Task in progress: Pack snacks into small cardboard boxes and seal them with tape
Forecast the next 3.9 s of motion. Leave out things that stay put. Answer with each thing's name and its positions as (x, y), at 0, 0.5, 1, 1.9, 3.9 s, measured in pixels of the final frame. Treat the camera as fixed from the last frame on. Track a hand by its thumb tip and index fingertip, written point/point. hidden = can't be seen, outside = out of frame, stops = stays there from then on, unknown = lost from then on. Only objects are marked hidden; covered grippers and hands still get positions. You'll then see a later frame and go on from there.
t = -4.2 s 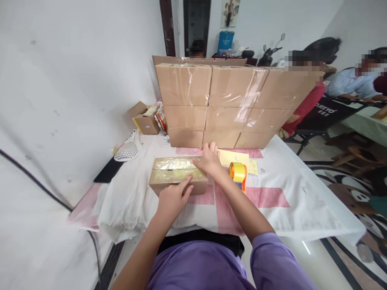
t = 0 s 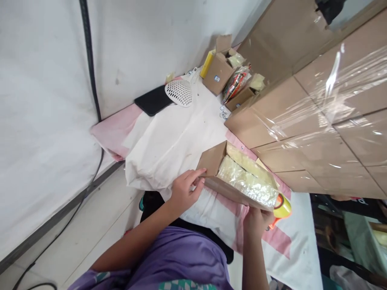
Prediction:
small taped cardboard box: (239, 176) (236, 176) (233, 178) (216, 164) (368, 256)
left hand: (203, 179)/(207, 171) (201, 161)/(202, 159) (228, 132)/(223, 136) (210, 157)/(212, 145) unknown
right hand: (253, 198)/(255, 199) (255, 200)/(256, 201) (251, 199)/(252, 197) (254, 200)/(252, 196) outside

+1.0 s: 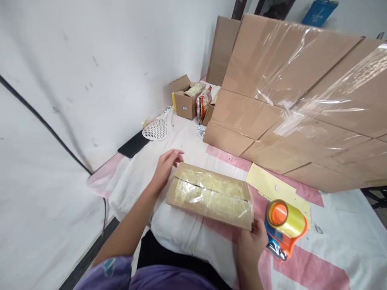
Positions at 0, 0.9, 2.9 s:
small taped cardboard box: (210, 196) (191, 184) (307, 278)
left hand: (182, 153)/(186, 156) (167, 182)/(175, 168) unknown
right hand: (240, 216)/(244, 214) (241, 217)/(238, 212) outside

